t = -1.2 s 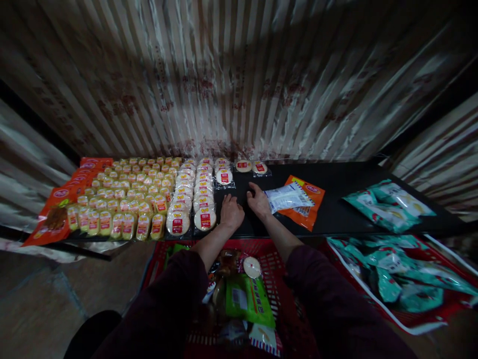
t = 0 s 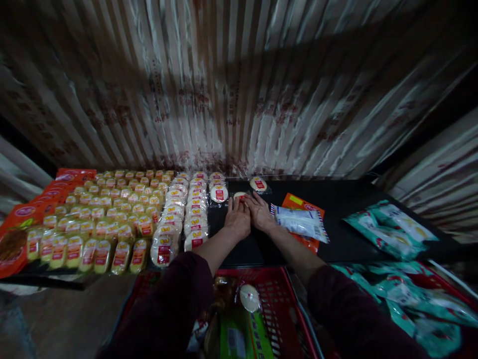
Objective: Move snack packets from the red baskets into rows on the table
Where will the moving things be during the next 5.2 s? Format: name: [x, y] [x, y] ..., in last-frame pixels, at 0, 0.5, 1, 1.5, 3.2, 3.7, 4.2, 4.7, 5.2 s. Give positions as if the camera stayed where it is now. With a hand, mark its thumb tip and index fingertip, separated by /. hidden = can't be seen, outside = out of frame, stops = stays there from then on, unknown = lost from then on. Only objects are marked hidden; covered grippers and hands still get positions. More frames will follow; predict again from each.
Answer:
round white cake packet with red label: [240, 200] [239, 232] [239, 240] [240, 241] [238, 237] [228, 232] [228, 244] [229, 250] [241, 250]
left hand: [247, 221]/[248, 205] [244, 275]/[246, 255] [237, 270]/[237, 248] [234, 269]/[237, 249] [242, 257]/[235, 241] unknown
right hand: [247, 211]/[240, 201] [247, 240]/[241, 235] [248, 242]/[246, 228] [250, 241]/[252, 229] [247, 240]/[248, 231] [240, 240]/[241, 231] [242, 251]/[238, 243] [238, 259]/[235, 256] [241, 260]/[238, 253]

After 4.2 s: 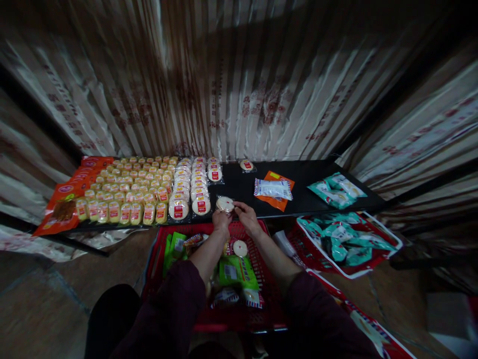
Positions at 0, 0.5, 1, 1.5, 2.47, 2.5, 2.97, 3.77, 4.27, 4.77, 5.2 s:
round white cake packet with red label: [225, 204] [226, 207] [233, 206] [233, 208] [224, 186] [224, 186] [219, 180] stops
round white cake packet with red label: [246, 165] [246, 165] [246, 165] [246, 165] [246, 165] [246, 165] [246, 165] [246, 165] [246, 165] [244, 166] [237, 187]
left hand: [227, 211]/[227, 205] [229, 214]/[229, 209] [235, 226]/[233, 211] [226, 222]/[230, 211] [224, 196]/[223, 187] [224, 196]/[223, 186] [221, 188]/[220, 182] [223, 186]/[226, 183] [229, 190]/[225, 183] [235, 196]/[232, 189] [233, 200]/[232, 192]
right hand: [234, 207]/[232, 204] [231, 211]/[229, 211] [233, 210]/[232, 208] [240, 208]/[238, 205] [230, 191]/[229, 187] [230, 190]/[229, 186] [225, 185]/[227, 182] [224, 185]/[225, 183] [237, 178]/[239, 173] [236, 175]/[239, 170] [237, 195]/[235, 188]

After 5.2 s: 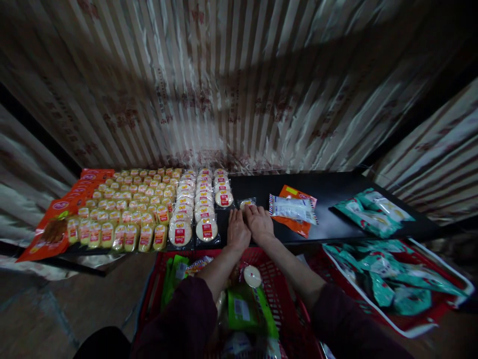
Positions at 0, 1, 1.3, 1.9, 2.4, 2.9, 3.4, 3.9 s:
round white cake packet with red label: [247, 206] [247, 233] [242, 229] [238, 221] [232, 212] [228, 206] [225, 203] [225, 203]
left hand: [243, 223]/[242, 211] [244, 254]/[243, 235] [239, 251]/[236, 229] [236, 240]/[234, 223] [234, 231]/[231, 216] [232, 216]/[233, 209] [231, 215]/[234, 210] [232, 215]/[233, 206]
right hand: [248, 216]/[245, 206] [252, 241]/[262, 224] [247, 237]/[250, 226] [241, 228]/[245, 220] [236, 220]/[237, 212] [234, 214]/[234, 207] [233, 213]/[231, 205] [233, 213]/[232, 202]

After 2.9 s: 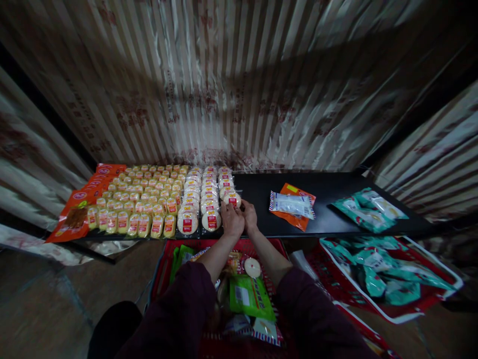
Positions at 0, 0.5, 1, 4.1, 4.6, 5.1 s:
left hand: [235, 209]/[236, 202] [235, 208]/[237, 204] [235, 208]/[237, 200] [227, 311]/[234, 301] [227, 309]/[228, 294] unknown

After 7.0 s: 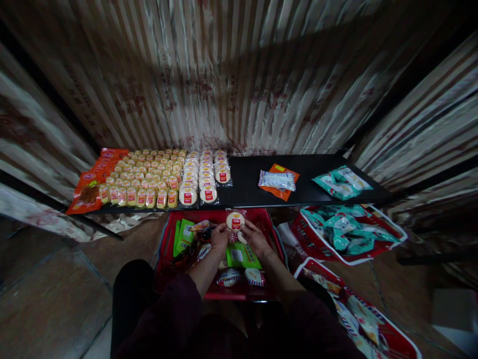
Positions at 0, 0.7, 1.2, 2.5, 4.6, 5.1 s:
round white cake packet with red label: [235, 221] [234, 198] [230, 187] [225, 182] stops
left hand: [230, 228]/[229, 225] [225, 207]/[225, 202] [230, 203]/[226, 190] [229, 200]/[227, 188] unknown
right hand: [241, 226]/[240, 220] [240, 202]/[241, 199] [235, 191]/[237, 189] [231, 185]/[232, 183] unknown

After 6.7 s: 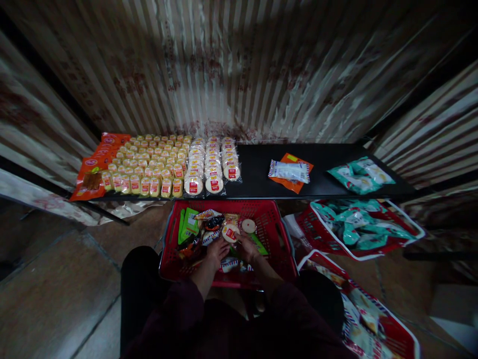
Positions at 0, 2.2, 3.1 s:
round white cake packet with red label: [231, 232] [221, 234] [228, 231]
left hand: [224, 238]/[224, 239] [214, 227]/[220, 228] unknown

